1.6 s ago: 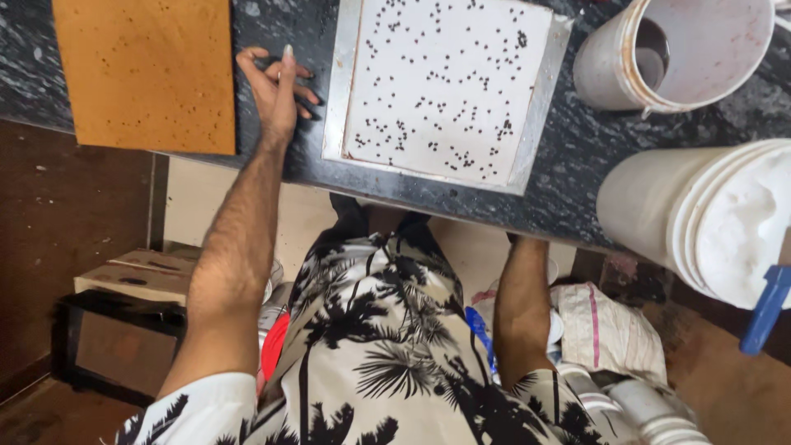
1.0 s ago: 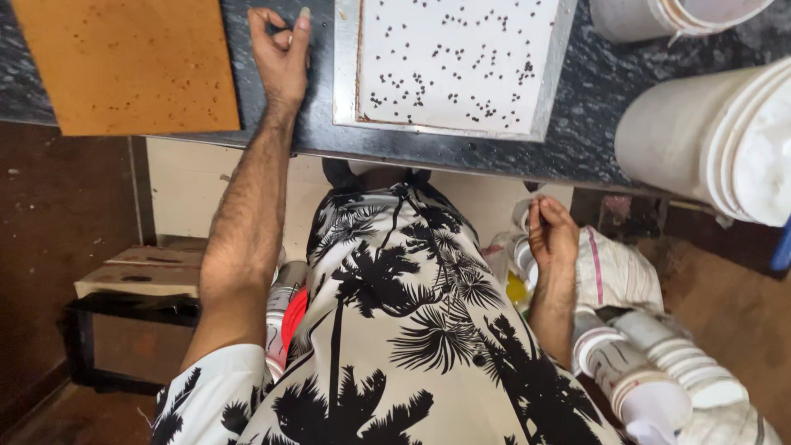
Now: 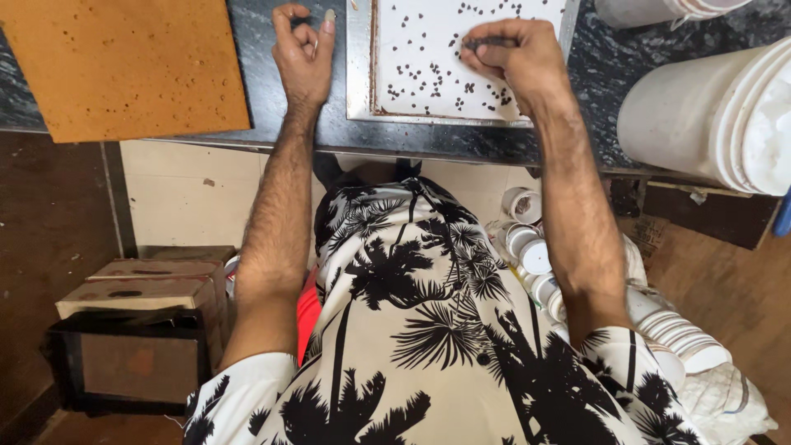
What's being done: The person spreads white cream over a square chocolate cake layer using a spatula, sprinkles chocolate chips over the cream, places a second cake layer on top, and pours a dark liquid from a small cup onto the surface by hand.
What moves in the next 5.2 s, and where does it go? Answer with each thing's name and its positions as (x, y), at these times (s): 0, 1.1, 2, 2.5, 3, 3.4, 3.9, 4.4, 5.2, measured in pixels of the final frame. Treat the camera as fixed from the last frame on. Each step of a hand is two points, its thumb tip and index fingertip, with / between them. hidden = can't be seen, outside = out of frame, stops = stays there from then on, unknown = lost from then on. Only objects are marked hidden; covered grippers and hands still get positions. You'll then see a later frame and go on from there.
left hand: (328, 21)/(308, 13) (334, 22)/(311, 12) (339, 26)/(318, 18) (339, 23)/(316, 16) (339, 28)/(318, 20) (337, 26)/(317, 18) (338, 27)/(318, 19) (343, 33)/(325, 23) (343, 32)/(324, 21)

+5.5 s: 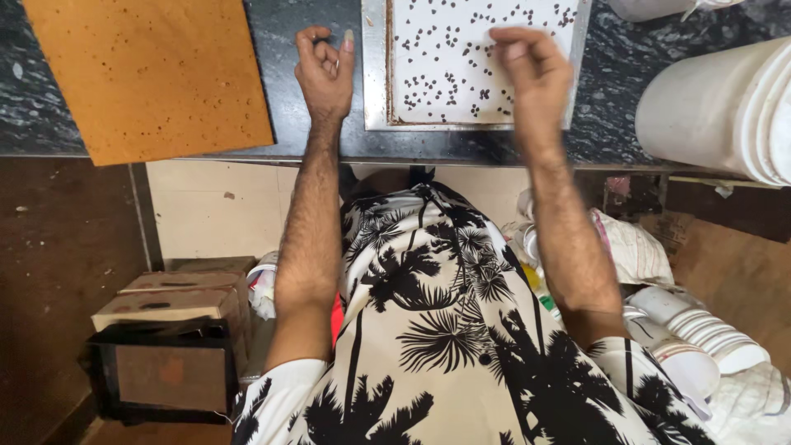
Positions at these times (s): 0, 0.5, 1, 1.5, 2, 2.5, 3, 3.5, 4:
orange-brown square cake layer: (151, 67) (151, 67) (151, 67) (258, 66) (253, 61) (474, 51) (510, 44) (494, 48) (501, 29)
left hand: (348, 39)/(330, 32) (340, 32)/(320, 27) (286, 40)/(258, 26) (192, 66)/(157, 57) (214, 100)/(192, 59) (376, 86)/(365, 55) (438, 48)/(421, 39) (441, 59)/(391, 24) (444, 36)/outside
right hand: (503, 47)/(492, 38) (544, 72)/(567, 34) (459, 107)/(471, 63) (342, 95)/(357, 77) (334, 93)/(334, 70) (540, 78)/(551, 36) (584, 46)/(599, 8) (558, 34)/outside (455, 26)/outside

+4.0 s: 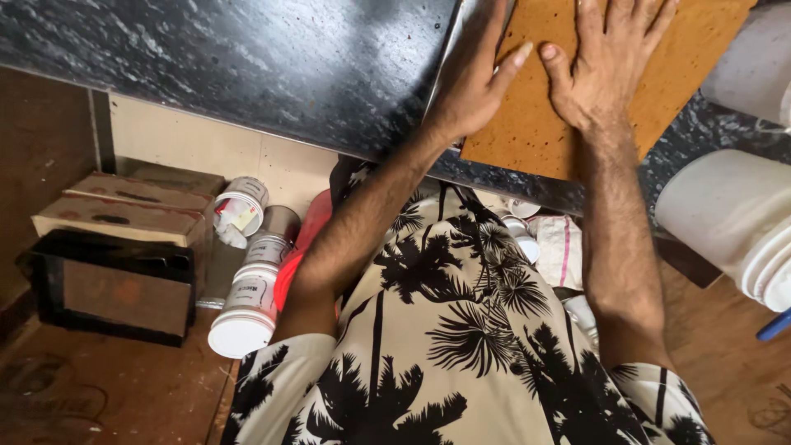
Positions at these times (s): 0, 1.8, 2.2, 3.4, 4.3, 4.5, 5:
orange-brown square cake layer: (593, 68) (556, 110) (513, 100) (504, 114) (574, 106) (589, 113) (578, 104)
silver board with cream-topped cake: hidden (628, 157) (527, 118) (499, 120) (540, 91) (531, 101) (505, 132)
left hand: (525, 50)/outside (594, 153)/(610, 91) (568, 172)/(588, 104) (434, 5)/outside (608, 103)/(619, 16) (619, 105)/(623, 26) (636, 142)/(639, 86)
right hand: (543, 45)/outside (586, 158)/(601, 146) (587, 152)/(598, 140) (478, 144)/(488, 135) (606, 234)/(651, 222) (632, 177)/(664, 160) (625, 141)/(642, 123)

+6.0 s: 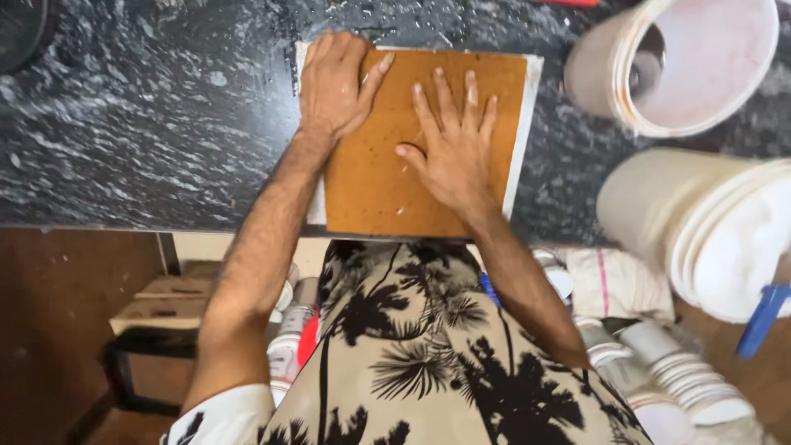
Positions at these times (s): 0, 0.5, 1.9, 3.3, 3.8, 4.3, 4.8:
orange-brown square cake layer: (418, 142) (371, 187) stops
white bucket of dark syrup: (667, 64) (667, 64) (597, 76) (625, 56) (604, 75) (337, 102) (281, 114)
small clear plastic cup: (643, 72) (643, 72) (643, 72) (643, 72) (643, 72) (643, 72) (325, 43)
left hand: (391, 68)/(370, 42) (401, 131)/(393, 71) (556, 105)/(520, 49) (580, 99)/(533, 60) (545, 119)/(539, 44) (312, 177)/(237, 110) (274, 178)/(192, 119)
right hand: (400, 146)/(426, 84) (401, 134)/(447, 82) (499, 194)/(532, 185) (503, 180)/(529, 183) (510, 179)/(536, 176) (354, 159)/(375, 131) (263, 89)/(250, 70)

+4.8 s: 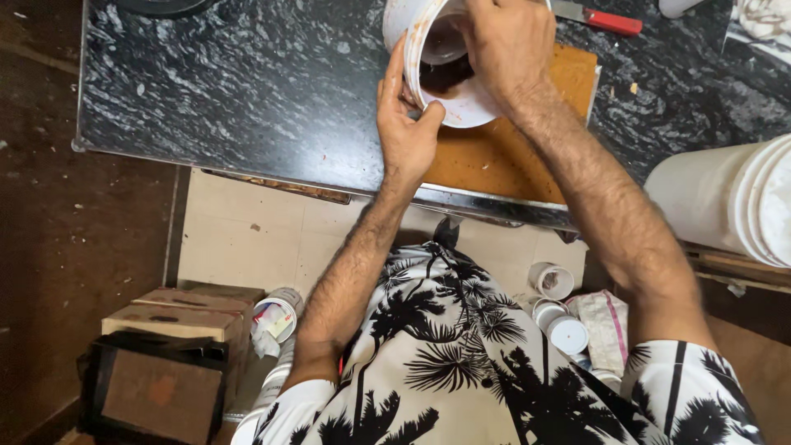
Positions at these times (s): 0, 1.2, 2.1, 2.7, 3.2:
white bucket of dark syrup: (457, 56) (414, 57) (291, 68) (291, 68) hidden
small clear plastic cup: (442, 41) (463, 47) (540, 87) (531, 98) (520, 91)
left hand: (435, 109)/(405, 40) (405, 90)/(357, 35) (426, 185)/(372, 127) (427, 163)/(397, 105) (454, 155)/(403, 89)
right hand: (460, 28)/(466, 6) (499, 29)/(493, 34) (565, 57)/(564, 60) (541, 59)/(539, 67) (514, 51)/(512, 46)

